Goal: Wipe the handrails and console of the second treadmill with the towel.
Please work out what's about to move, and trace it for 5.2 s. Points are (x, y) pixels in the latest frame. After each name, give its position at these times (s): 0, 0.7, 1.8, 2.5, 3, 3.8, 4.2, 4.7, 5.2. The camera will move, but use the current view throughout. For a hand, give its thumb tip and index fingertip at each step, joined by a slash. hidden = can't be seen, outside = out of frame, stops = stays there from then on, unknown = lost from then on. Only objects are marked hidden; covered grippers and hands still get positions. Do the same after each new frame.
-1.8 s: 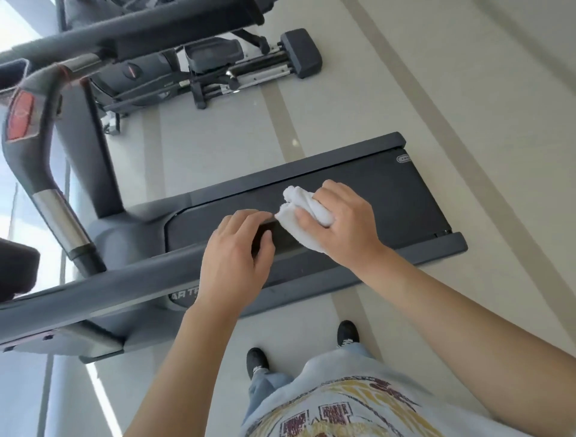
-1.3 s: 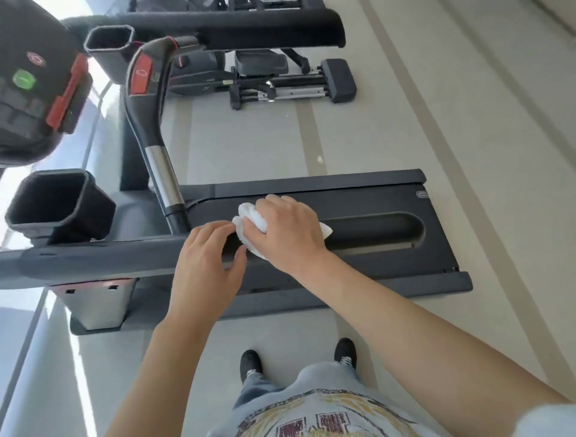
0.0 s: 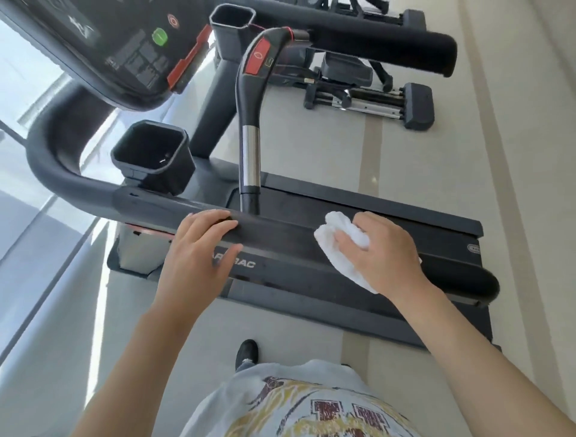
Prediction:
white towel: (342, 245) (190, 208) (248, 228) (76, 183) (133, 197) (156, 204) (315, 227) (491, 275) (446, 272)
left hand: (236, 242)/(230, 224) (176, 230)/(170, 208) (184, 232)/(174, 212) (76, 207)/(63, 177) (87, 200)/(74, 177) (153, 220)/(157, 192) (274, 240)/(277, 219) (420, 274)/(427, 251) (416, 275)/(428, 265)
right hand: (341, 232)/(368, 247) (190, 197)/(209, 204) (248, 228)/(258, 221) (70, 183)/(90, 176) (130, 188)/(156, 198) (154, 196)/(170, 199) (327, 223)/(340, 232) (513, 264)/(520, 292) (454, 278)/(448, 285)

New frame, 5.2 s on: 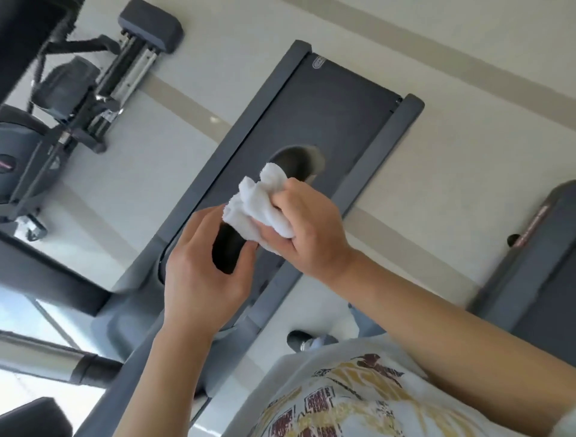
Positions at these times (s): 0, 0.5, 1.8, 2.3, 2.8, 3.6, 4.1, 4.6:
white towel: (256, 205) (248, 219) outside outside outside outside outside outside
left hand: (246, 242)/(241, 221) (225, 276)/(216, 236) outside outside outside outside outside outside
right hand: (264, 204)/(274, 206) (259, 214)/(264, 212) outside outside outside outside outside outside

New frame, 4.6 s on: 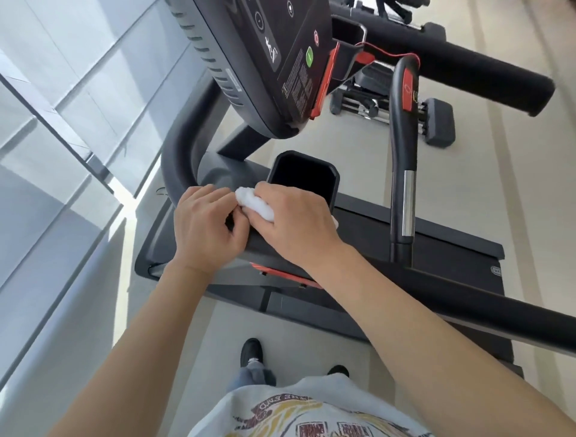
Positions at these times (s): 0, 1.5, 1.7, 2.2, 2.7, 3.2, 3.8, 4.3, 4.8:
white towel: (256, 205) outside outside (510, 281) (435, 241) (398, 186) (392, 100) (393, 215) (402, 144)
left hand: (230, 204)/(225, 222) (563, 314)/(543, 314) (563, 315)/(544, 312) (485, 292)/(471, 286) (397, 249)/(391, 253) (384, 201)/(384, 201) (384, 193)/(386, 188) (370, 191)/(379, 187) (376, 195)/(385, 174)
right hand: (246, 202)/(269, 212) outside outside (511, 273)/(519, 289) (425, 235)/(450, 257) (391, 192)/(395, 175) (393, 91)/(400, 98) (391, 215)/(399, 213) (409, 134)/(412, 140)

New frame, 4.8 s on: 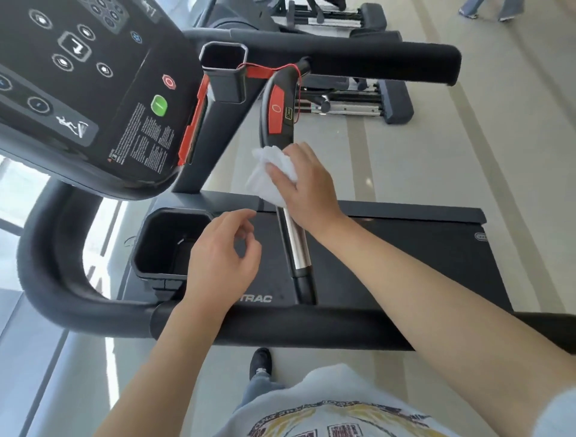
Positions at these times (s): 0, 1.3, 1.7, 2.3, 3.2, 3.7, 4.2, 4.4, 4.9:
white towel: (271, 173) (291, 232) (269, 152) (279, 225) (271, 253) (314, 288) (508, 298) (536, 299) (506, 308)
left hand: (250, 237)/(254, 213) (256, 238)/(263, 221) (254, 240)/(259, 231) (245, 291)/(251, 293) (240, 285)/(241, 297) (283, 300)/(286, 310) (453, 307)/(432, 325) (473, 307)/(450, 330) (465, 311)/(448, 330)
right hand: (272, 162)/(283, 166) (294, 212)/(303, 219) (276, 132)/(287, 139) (276, 218)/(283, 204) (275, 257)/(283, 247) (302, 298)/(325, 301) (497, 295)/(538, 304) (527, 296)/(574, 306) (509, 311)/(512, 321)

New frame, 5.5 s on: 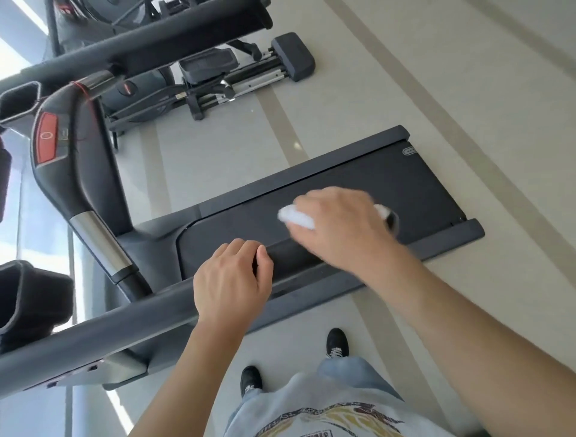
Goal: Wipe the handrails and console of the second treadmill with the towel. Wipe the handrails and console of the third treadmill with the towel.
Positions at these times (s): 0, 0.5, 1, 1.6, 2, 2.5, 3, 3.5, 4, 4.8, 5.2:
white towel: (299, 217) (265, 242) (35, 344) outside (48, 346) (175, 284) (356, 223) (470, 262) (566, 411) outside hidden
left hand: (250, 247)/(254, 267) (178, 311)/(186, 283) (2, 392)/(10, 363) outside outside (147, 317)/(152, 293) (304, 263)/(304, 231) (395, 258)/(407, 235) (461, 318)/(488, 310) outside outside
right hand: (295, 219)/(310, 225) (260, 246)/(268, 258) (17, 354)/(59, 343) outside (55, 332)/(63, 352) (179, 273)/(191, 294) (366, 220)/(375, 240) (473, 257)/(483, 292) (574, 402)/outside outside unknown

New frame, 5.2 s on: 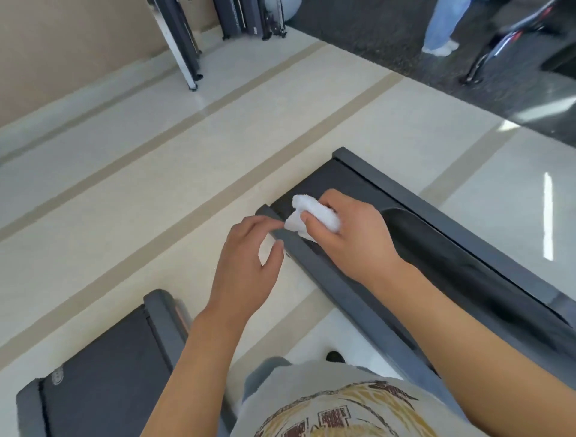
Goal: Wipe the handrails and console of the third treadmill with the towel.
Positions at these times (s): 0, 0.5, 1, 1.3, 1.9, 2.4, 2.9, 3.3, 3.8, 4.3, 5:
white towel: (311, 216) (439, 197) (418, 215) (361, 194) (379, 201) (368, 205) (426, 226) (560, 327) (467, 262) outside outside
left hand: (276, 243)/(282, 226) (379, 210)/(388, 194) (376, 232)/(388, 210) (358, 222)/(354, 213) (361, 226)/(377, 201) (367, 221)/(387, 198) (409, 241)/(450, 200) (461, 231)/(435, 244) (457, 229)/(433, 242) outside/(566, 337) outside
right hand: (310, 213)/(325, 225) (438, 192)/(448, 198) (417, 209)/(423, 217) (364, 200)/(370, 202) (386, 197)/(389, 202) (374, 203)/(372, 203) (433, 213)/(447, 237) outside (479, 256)/(491, 277) outside outside

